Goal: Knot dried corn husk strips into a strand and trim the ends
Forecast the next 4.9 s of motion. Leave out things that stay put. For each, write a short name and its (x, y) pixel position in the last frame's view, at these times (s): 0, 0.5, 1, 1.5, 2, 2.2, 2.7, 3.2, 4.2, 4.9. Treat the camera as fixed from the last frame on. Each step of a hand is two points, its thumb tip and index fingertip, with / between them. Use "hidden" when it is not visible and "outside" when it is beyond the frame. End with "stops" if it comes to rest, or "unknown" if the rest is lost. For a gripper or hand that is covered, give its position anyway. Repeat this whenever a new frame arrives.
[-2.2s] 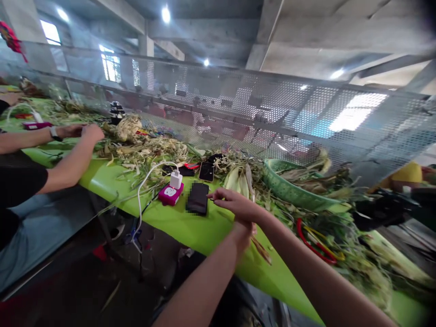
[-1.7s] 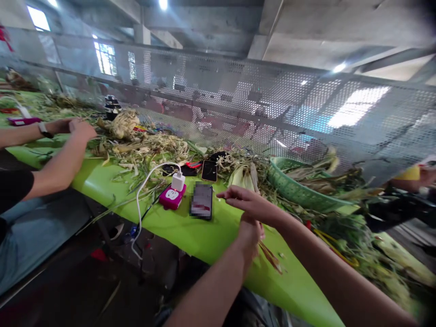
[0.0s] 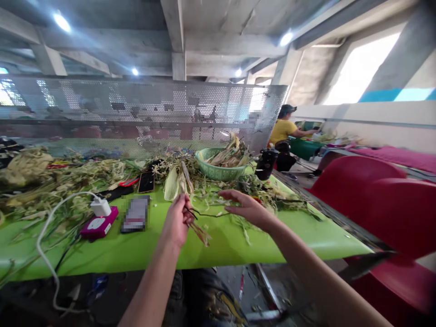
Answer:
bundle of dried corn husk strips: (196, 229) (189, 238) (179, 236) (198, 241) (195, 247) (192, 256) (195, 245) (194, 245) (193, 250) (194, 254)
thin black string: (207, 214) (193, 215) (210, 209) (206, 205) (206, 206) (209, 214) (200, 216) (200, 218) (197, 213) (197, 212)
left hand: (188, 193)/(188, 198) (184, 202)/(184, 207) (176, 198)/(176, 205) (203, 205)/(205, 211) (204, 210)/(206, 219) (211, 218)/(211, 229) (199, 210)/(201, 216) (198, 208)/(200, 213) (199, 210)/(200, 215) (202, 219)/(205, 222)
right hand: (226, 208)/(219, 194) (198, 216)/(199, 218) (211, 201)/(210, 202) (210, 200)/(209, 201) (212, 200)/(211, 201) (210, 205)/(211, 207) (209, 208)/(206, 209) (206, 224)/(203, 226) (201, 226)/(207, 239) (195, 227)/(201, 238)

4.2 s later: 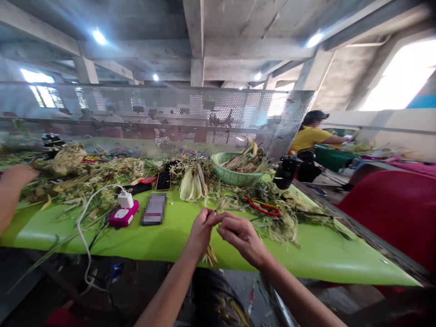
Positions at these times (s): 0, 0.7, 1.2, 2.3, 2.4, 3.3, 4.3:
bundle of dried corn husk strips: (209, 251) (210, 255) (205, 245) (205, 245) (206, 245) (203, 254) (198, 250)
left hand: (217, 212)/(217, 217) (219, 222)/(222, 225) (210, 213)/(212, 216) (206, 211)/(204, 212) (207, 212)/(205, 212) (210, 218)/(213, 214) (209, 211)/(209, 211)
right hand: (221, 227)/(225, 241) (213, 228)/(219, 240) (225, 217)/(227, 225) (229, 215)/(226, 206) (221, 216)/(218, 210) (213, 218)/(215, 222) (211, 214)/(208, 214)

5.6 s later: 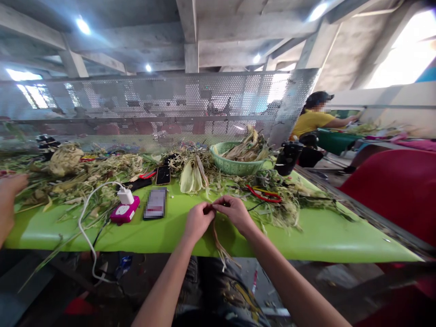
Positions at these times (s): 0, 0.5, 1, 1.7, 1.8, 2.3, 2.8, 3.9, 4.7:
bundle of dried corn husk strips: (217, 237) (218, 234) (221, 233) (216, 232) (215, 233) (215, 234) (210, 230) (209, 230) (207, 233)

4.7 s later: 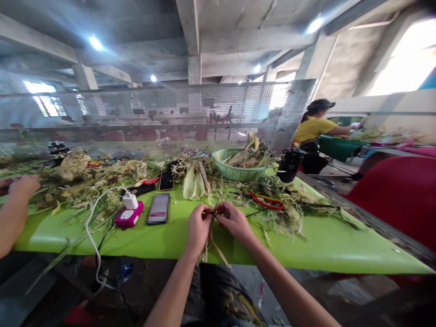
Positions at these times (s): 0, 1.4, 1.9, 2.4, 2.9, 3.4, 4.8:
bundle of dried corn husk strips: (209, 240) (205, 232) (204, 232) (211, 228) (207, 228) (213, 231) (208, 216)
thin black string: (215, 214) (212, 211) (214, 209) (210, 204) (209, 205) (215, 210) (215, 197)
left hand: (209, 215)/(213, 212) (202, 206)/(202, 208) (204, 206)/(204, 208) (203, 205)/(202, 207) (201, 204)/(201, 207) (213, 209)/(213, 211) (209, 195)/(209, 197)
right hand: (218, 216)/(216, 212) (220, 214)/(220, 217) (220, 210)/(222, 213) (223, 202)/(224, 204) (220, 202)/(222, 203) (219, 203)/(222, 202) (218, 192)/(220, 197)

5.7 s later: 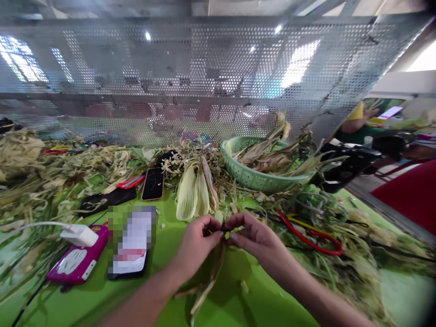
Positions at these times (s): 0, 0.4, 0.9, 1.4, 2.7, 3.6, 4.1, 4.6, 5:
thin black string: (225, 230) (224, 230) (222, 233) (222, 236) (222, 235) (221, 232) (223, 233) (226, 236) (222, 241)
left hand: (225, 232)/(223, 230) (224, 234)/(223, 231) (221, 237)/(223, 233) (221, 238)/(223, 234) (221, 237)/(223, 231) (210, 231)/(211, 228) (215, 234)/(216, 236) (211, 225)/(211, 234) (210, 221)/(208, 232)
right hand: (230, 234)/(228, 226) (227, 232)/(226, 229) (225, 232)/(223, 232) (224, 236)/(224, 234) (227, 235)/(228, 238) (231, 234)/(226, 234) (232, 229)/(240, 238) (235, 236)/(245, 241) (235, 234)/(238, 244)

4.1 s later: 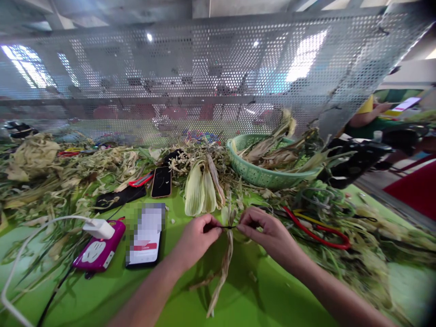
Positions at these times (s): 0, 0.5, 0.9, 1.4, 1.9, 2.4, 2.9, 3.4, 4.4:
bundle of dried corn husk strips: (228, 254) (222, 254) (224, 258) (224, 260) (232, 263) (222, 260) (219, 258) (221, 261) (218, 258)
thin black string: (230, 227) (234, 229) (230, 233) (230, 230) (235, 228) (233, 231) (237, 233) (232, 233) (259, 239)
left hand: (223, 228)/(224, 230) (220, 219)/(219, 227) (218, 215)/(216, 225) (225, 219)/(225, 226) (236, 232)/(234, 231) (231, 229)/(227, 228) (226, 223)/(223, 225) (230, 230)/(228, 231) (222, 223)/(218, 221)
right hand: (239, 223)/(247, 232) (242, 230)/(252, 234) (243, 227)/(246, 236) (235, 227)/(234, 224) (240, 225)/(240, 229) (234, 230)/(238, 231) (252, 215)/(245, 213) (233, 236)/(233, 238) (325, 230)/(307, 216)

